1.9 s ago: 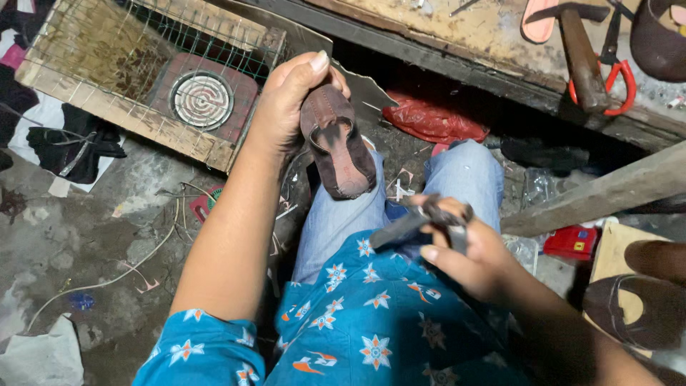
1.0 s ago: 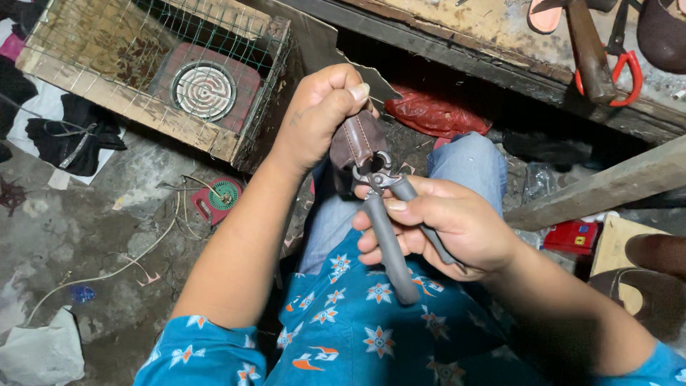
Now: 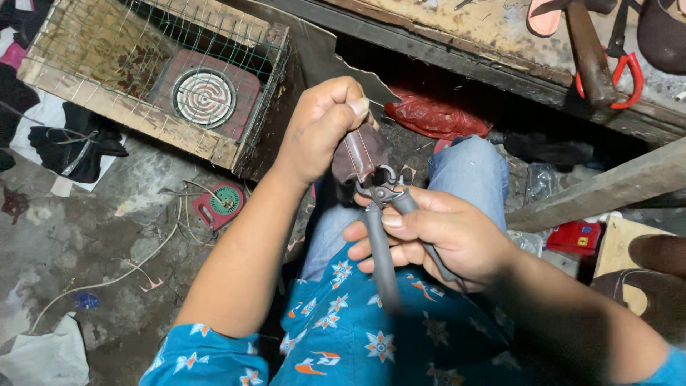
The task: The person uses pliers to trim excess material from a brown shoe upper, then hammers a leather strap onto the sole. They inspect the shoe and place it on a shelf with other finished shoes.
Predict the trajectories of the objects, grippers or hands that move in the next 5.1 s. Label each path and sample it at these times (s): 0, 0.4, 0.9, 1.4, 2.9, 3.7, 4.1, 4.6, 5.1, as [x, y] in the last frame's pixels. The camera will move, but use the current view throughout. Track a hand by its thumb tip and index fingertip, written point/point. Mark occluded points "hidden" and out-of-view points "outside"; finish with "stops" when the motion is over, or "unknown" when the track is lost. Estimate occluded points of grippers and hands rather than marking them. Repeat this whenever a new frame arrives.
brown leather shoe on a wooden last: [357, 155] [359, 155] [339, 139] [352, 107] [180, 177] [182, 110] stops
gray-handled pincer pliers: [394, 223] [391, 212] [407, 173] [509, 22] [516, 125] [532, 129] stops
left hand: [361, 103]/[352, 124] [357, 97]/[350, 117] [316, 67]/[330, 88] [338, 130]/[364, 110] [214, 194]/[156, 185] [184, 126]/[174, 142] [155, 130]/[174, 134] [162, 125]/[166, 133] [192, 125]/[171, 127]
right hand: [395, 217]/[363, 203] [368, 198]/[363, 202] [393, 157]/[386, 162] [496, 15]/[509, 8] [490, 128]/[526, 117] [510, 133]/[542, 124] stops

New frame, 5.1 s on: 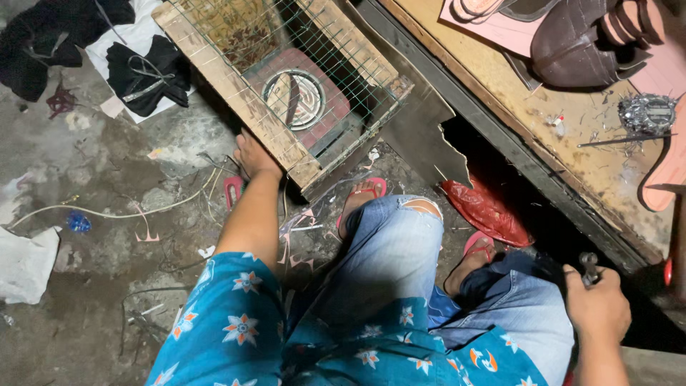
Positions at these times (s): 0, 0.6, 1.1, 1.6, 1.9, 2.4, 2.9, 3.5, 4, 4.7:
brown leather shoe on a wooden last: [275, 107] [297, 220] [443, 226] [456, 237] [454, 243] [466, 244] [449, 219] [464, 236] [466, 228] [498, 263]
gray-handled pincer pliers: [591, 273] [468, 249] [506, 232] [533, 249] [524, 245] [534, 235] [561, 210] [551, 212] [508, 303] [517, 298]
left hand: [279, 125]/[259, 117] [302, 258]/[301, 205] [446, 173]/[471, 172] [478, 179]/[483, 182] [487, 182]/[478, 188] [510, 174]/[493, 182] [490, 142]/[474, 157] [514, 160]/[484, 172] [493, 179]/[480, 186] [528, 225]/[503, 224]
right hand: [567, 267]/[597, 272] [445, 257]/[457, 238] [461, 230]/[483, 216] [501, 234]/[511, 224] [489, 238]/[522, 231] [514, 228]/[547, 222] [521, 208]/[544, 195] [531, 197]/[570, 191] [486, 310]/[478, 261] [505, 325]/[512, 302]

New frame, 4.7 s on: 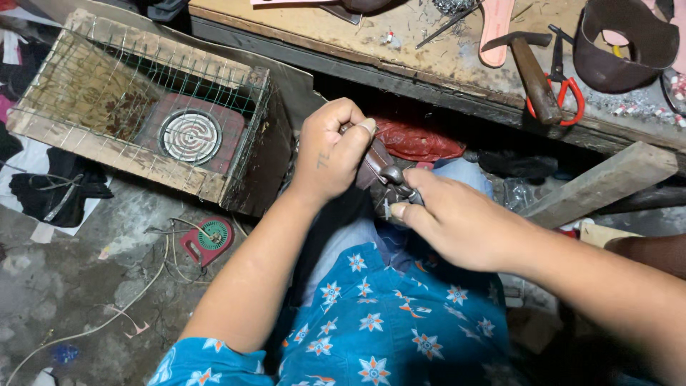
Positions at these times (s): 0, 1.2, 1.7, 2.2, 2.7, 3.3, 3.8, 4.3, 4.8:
brown leather shoe on a wooden last: [369, 166] [340, 171] [334, 152] [328, 157] [333, 161] [343, 141] [381, 135] [351, 139] [347, 134]
gray-handled pincer pliers: [397, 184] [392, 214] [362, 180] [353, 207] [363, 209] [380, 165] [415, 162] [385, 135] [391, 115]
left hand: [368, 124]/[356, 135] [339, 133]/[333, 141] [316, 114]/[318, 128] [313, 115]/[311, 129] [320, 125]/[318, 137] [326, 79]/[335, 99] [363, 90]/[354, 109] [334, 67]/[332, 90] [329, 46]/[328, 73]
right hand: [395, 210]/[399, 191] [384, 196]/[350, 201] [341, 179]/[349, 163] [356, 201]/[329, 192] [344, 213]/[347, 204] [367, 176]/[357, 149] [414, 173]/[423, 152] [375, 147]/[389, 134] [398, 135]/[399, 76]

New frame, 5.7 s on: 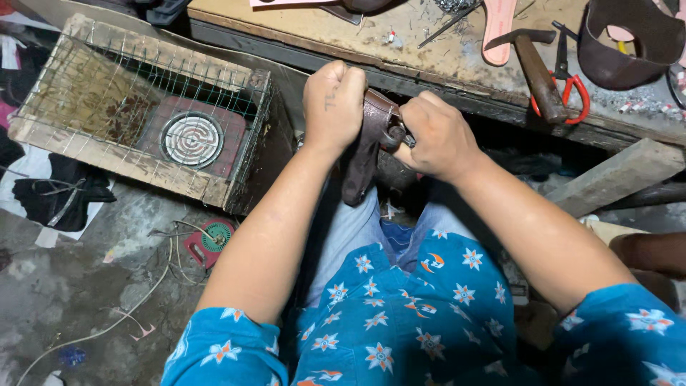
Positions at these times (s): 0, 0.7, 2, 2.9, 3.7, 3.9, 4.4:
brown leather shoe on a wooden last: [367, 146] [345, 161] [371, 214] [356, 165] [352, 156] [360, 169] [357, 157]
gray-handled pincer pliers: [401, 136] [435, 188] [416, 216] [388, 214] [376, 188] [390, 206] [372, 189]
left hand: [353, 74]/[350, 97] [334, 99]/[336, 117] [373, 198]/[356, 177] [339, 117]/[349, 132] [352, 161]/[357, 124] [371, 178]/[371, 139] [357, 166]/[361, 132]
right hand: [383, 138]/[399, 118] [411, 191]/[416, 168] [394, 221]/[390, 199] [381, 234]/[371, 190] [369, 197]/[379, 178] [398, 229]/[410, 206] [375, 206]/[387, 186]

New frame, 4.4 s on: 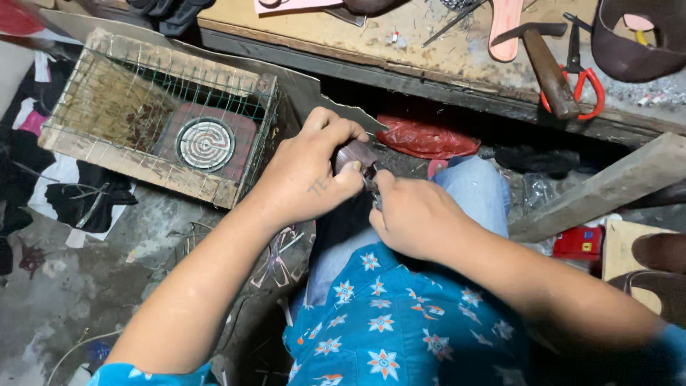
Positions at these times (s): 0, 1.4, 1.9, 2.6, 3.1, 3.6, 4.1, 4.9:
brown leather shoe on a wooden last: [356, 160] [348, 166] [348, 174] [345, 173] [350, 177] [338, 173] [337, 173] [329, 179]
gray-handled pincer pliers: [374, 191] [369, 185] [370, 188] [362, 191] [366, 201] [341, 218] [357, 208] [333, 215]
left hand: [356, 169]/[360, 135] [347, 169]/[352, 137] [346, 181]/[349, 152] [348, 171]/[348, 145] [350, 184]/[350, 158] [320, 168]/[322, 148] [325, 180]/[330, 152] [314, 187]/[314, 159]
right hand: [377, 208]/[390, 187] [371, 198]/[376, 177] [367, 201]/[376, 183] [364, 202]/[371, 183] [361, 208]/[370, 190] [334, 225]/[324, 223] [348, 227]/[345, 224] [330, 235]/[327, 213]

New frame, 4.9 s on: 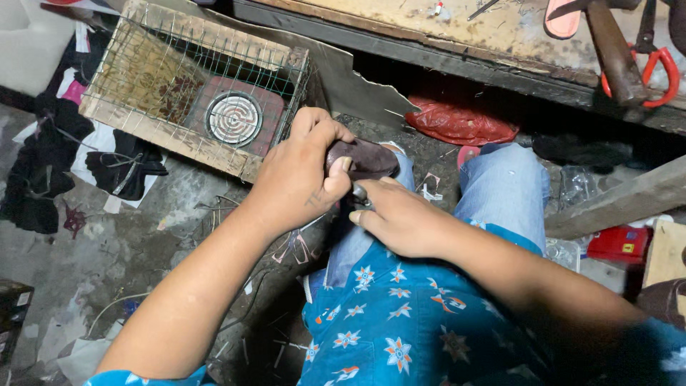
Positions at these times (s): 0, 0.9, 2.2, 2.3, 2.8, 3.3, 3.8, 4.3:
brown leather shoe on a wooden last: [360, 160] [373, 160] [416, 178] [417, 180] [421, 177] [423, 175] [429, 172] [423, 186]
gray-handled pincer pliers: [360, 197] [382, 214] [390, 242] [391, 246] [384, 239] [387, 235] [402, 230] [486, 269]
left hand: [344, 167]/[345, 138] [326, 158]/[322, 140] [367, 191]/[373, 168] [368, 194]/[374, 169] [368, 187]/[377, 162] [375, 186]/[378, 156] [381, 186]/[382, 159] [375, 181]/[375, 173]
right hand: [356, 218]/[355, 195] [369, 239]/[366, 200] [384, 231]/[371, 234] [384, 237]/[371, 240] [376, 230]/[365, 232] [375, 233]/[372, 227] [403, 243]/[387, 224] [490, 303]/[480, 267]

